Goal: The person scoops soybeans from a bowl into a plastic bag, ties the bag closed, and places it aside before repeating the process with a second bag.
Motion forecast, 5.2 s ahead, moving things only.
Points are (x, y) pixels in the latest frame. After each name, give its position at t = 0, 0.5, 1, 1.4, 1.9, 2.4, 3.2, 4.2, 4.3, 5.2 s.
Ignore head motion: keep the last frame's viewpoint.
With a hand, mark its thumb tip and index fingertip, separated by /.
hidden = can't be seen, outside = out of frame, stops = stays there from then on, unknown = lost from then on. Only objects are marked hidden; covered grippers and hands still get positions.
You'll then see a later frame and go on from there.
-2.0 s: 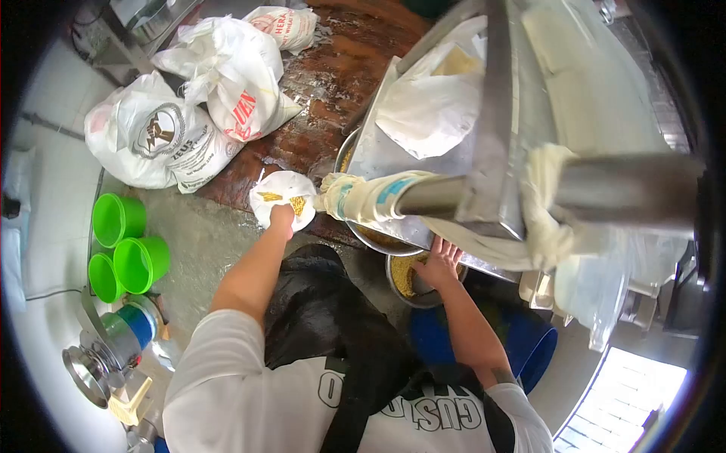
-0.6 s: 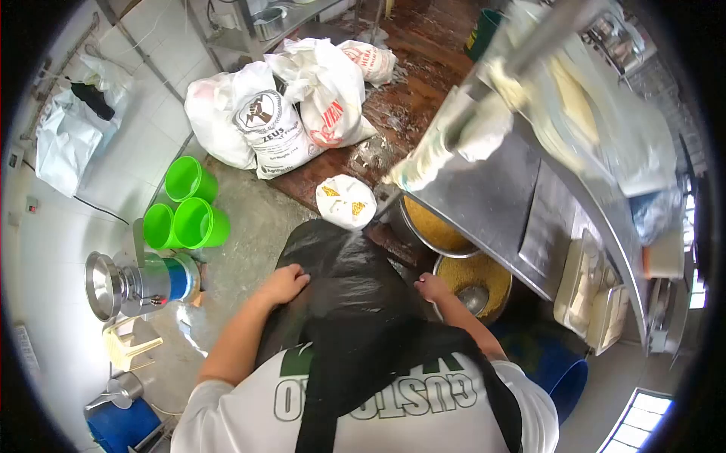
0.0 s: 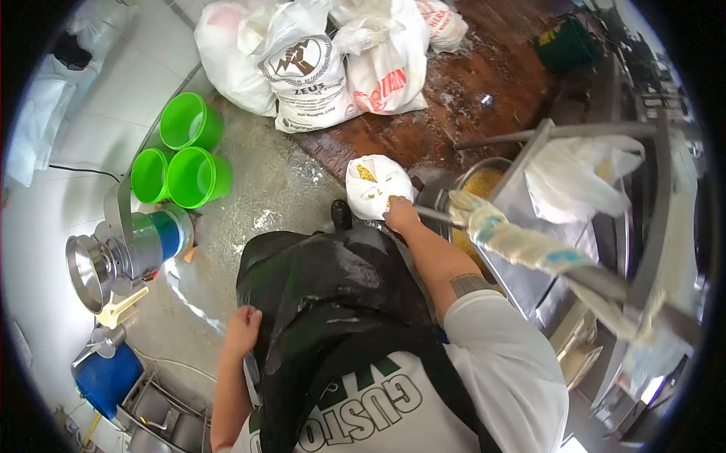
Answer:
white woven sack with pink patch: (227, 54) (227, 54) (227, 54) (227, 54) (227, 54) (227, 54) (248, 32) (202, 62) (203, 63) (324, 124)
left hand: (258, 311)/(253, 313) (277, 324)/(276, 329) (262, 299)/(263, 304) (244, 267)/(245, 272) (210, 171)/(199, 159) (220, 41)/(222, 10) (236, 30)/(240, 31) (175, 77)/(179, 83) (170, 75)/(184, 65) (284, 136)/(287, 120)
right hand: (386, 215)/(394, 204) (372, 185)/(380, 167) (374, 180)/(381, 173) (363, 183)/(380, 171) (372, 184)/(382, 172) (373, 184)/(382, 174) (300, 124)/(310, 118) (199, 77)/(202, 67) (204, 85)/(208, 83) (359, 101)/(387, 79)

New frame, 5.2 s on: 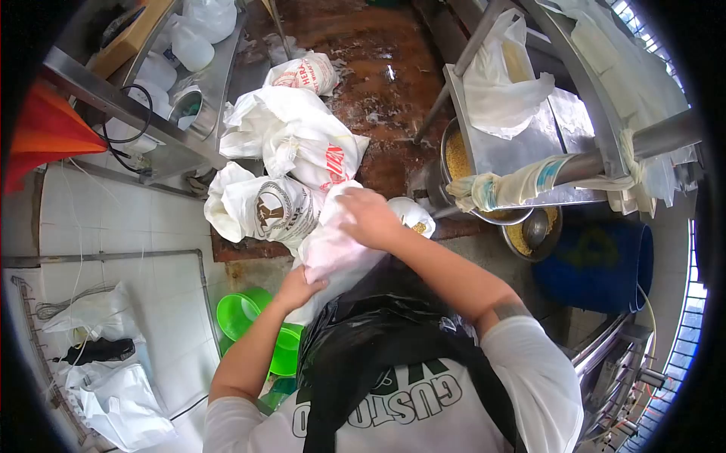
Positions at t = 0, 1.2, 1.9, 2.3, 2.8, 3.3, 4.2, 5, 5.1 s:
tied white bag of soybeans: (413, 217) (413, 217) (413, 217) (413, 217) (413, 217) (413, 217) (383, 236) (249, 263) (236, 254)
white woven sack with pink patch: (336, 249) (345, 62) (249, 85) stops
left hand: (323, 281)/(313, 269) (280, 26)/(309, 24) (227, 101)/(233, 96) (231, 87)/(224, 103) (285, 158)/(273, 142) (284, 299)/(278, 299) (270, 339)/(273, 343) (242, 359)/(247, 359) (246, 362)/(250, 362)
right hand: (343, 225)/(341, 194) (397, 105)/(376, 102) (271, 73)/(276, 70) (379, 124)/(384, 125) (410, 253)/(415, 252) (402, 250)/(410, 242) (363, 243)/(365, 231) (234, 263)/(234, 261) (220, 259)/(222, 256)

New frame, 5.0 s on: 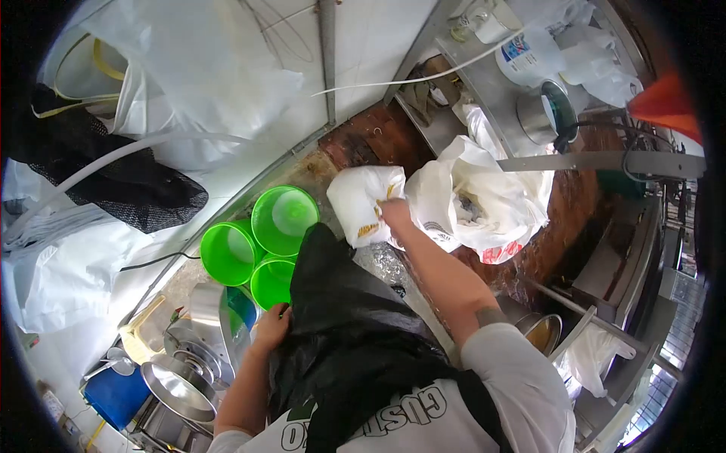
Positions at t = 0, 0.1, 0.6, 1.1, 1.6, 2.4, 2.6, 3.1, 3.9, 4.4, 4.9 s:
tied white bag of soybeans: (365, 204) (363, 179) (352, 149) stops
empty white plastic bag: hidden hidden hidden hidden hidden (605, 442) (605, 442) (605, 442) (616, 445) outside outside
left hand: (289, 307)/(287, 305) (285, 309)/(282, 307) (282, 297)/(278, 294) (380, 306)/(370, 286) (468, 432)/(476, 421) (510, 429)/(522, 421) (533, 408)/(544, 398) (500, 423)/(501, 421) (494, 450)/(493, 444) (506, 446)/(507, 440) outside
right hand: (381, 210)/(384, 209) (371, 185)/(375, 185) (381, 181)/(381, 181) (466, 383)/(473, 373) (401, 447)/(393, 442) outside outside (499, 440)/(500, 435) unknown

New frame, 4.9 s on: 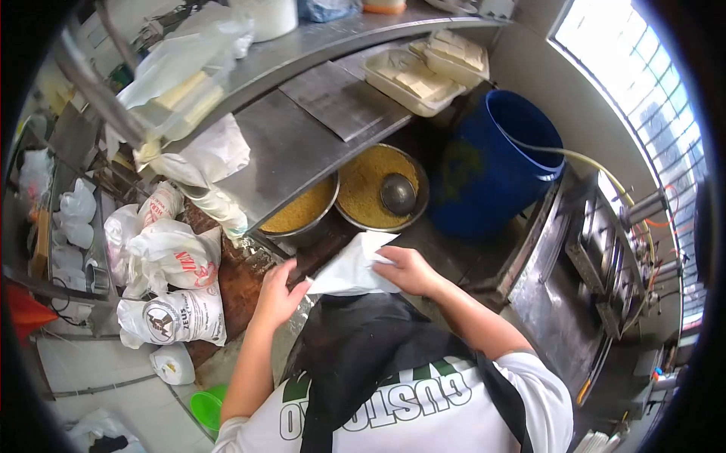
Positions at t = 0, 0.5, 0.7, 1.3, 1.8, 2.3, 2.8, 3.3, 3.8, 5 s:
empty white plastic bag: (354, 268) (363, 272) (380, 259) (402, 260) (416, 248) (430, 232) (426, 235) (420, 263) (395, 300) (495, 387)
left hand: (304, 280)/(293, 258) (356, 288)/(353, 269) (349, 258)/(366, 258) (347, 252)/(341, 232) (398, 241)/(398, 239) (415, 204)/(408, 209) (409, 212)/(419, 216) (424, 227)/(427, 231) (380, 293)/(384, 279) (511, 391)/(507, 387)
right hand: (376, 265)/(376, 253) (411, 286)/(398, 263) (417, 275)/(409, 246) (448, 255)/(442, 234) (463, 249)/(458, 224) (483, 248)/(489, 245) (448, 263)/(451, 267) (446, 289)/(473, 265) (432, 314)/(434, 306) (483, 435)/(481, 432)

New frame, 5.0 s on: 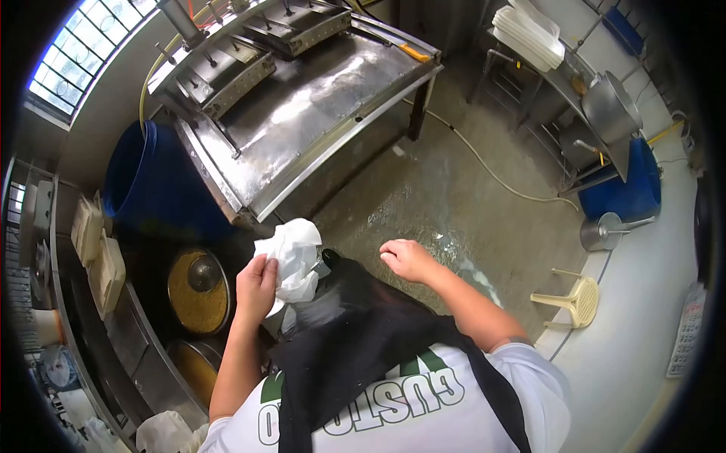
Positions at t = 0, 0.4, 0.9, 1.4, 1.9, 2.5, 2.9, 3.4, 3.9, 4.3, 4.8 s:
empty white plastic bag: (292, 260) (249, 205) (232, 199) (241, 172) (248, 167) (253, 147) (250, 129) (248, 129) (217, 202) (190, 240) (190, 379)
left hand: (275, 259)/(276, 259) (236, 198)/(237, 200) (212, 206)/(211, 206) (222, 177)/(222, 181) (230, 172)/(229, 180) (238, 150)/(238, 157) (240, 126)/(240, 132) (241, 125)/(241, 132) (174, 221)/(182, 221) (188, 234)/(181, 242) (232, 404)/(224, 416)
right hand: (385, 253)/(384, 251) (328, 193)/(327, 187) (269, 163)/(271, 163) (245, 64)/(251, 64) outside outside/(301, 2) outside (308, 45)/(309, 46) (261, 80)/(262, 82) (205, 215)/(182, 215) (172, 320)/(159, 327)

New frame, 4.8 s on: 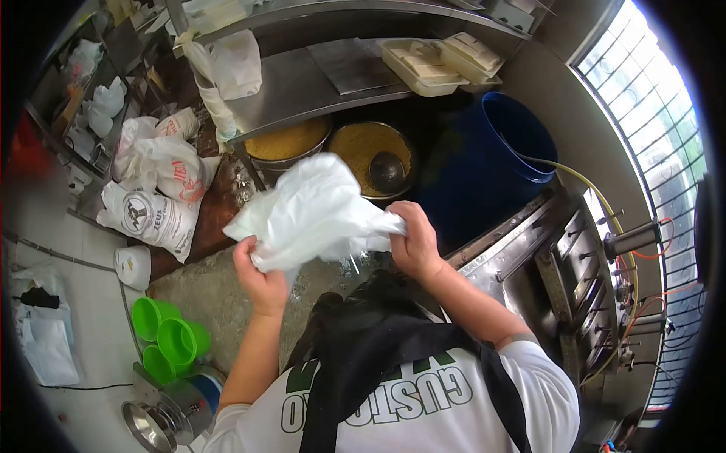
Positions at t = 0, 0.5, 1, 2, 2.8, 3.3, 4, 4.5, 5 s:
empty white plastic bag: (312, 215) (319, 245) (322, 140) (286, 77) (312, 76) (323, 74) (323, 76) (323, 75) (316, 74)
round metal strainer scoop: (386, 171) (386, 171) (386, 171) (386, 171) (386, 171) (386, 173) (396, 145) (364, 172) (373, 166)
left hand: (268, 252)/(253, 235) (258, 265)/(253, 261) (280, 155)/(277, 149) (256, 83)/(248, 90) (332, 112)/(331, 90) stops
right hand: (393, 226)/(390, 209) (357, 228)/(350, 228) (367, 127)/(362, 123) (322, 63)/(331, 52) (380, 184)/(384, 190) (380, 182)/(377, 187) (398, 154)/(405, 144) (381, 182)/(381, 185) (384, 182)/(383, 183)

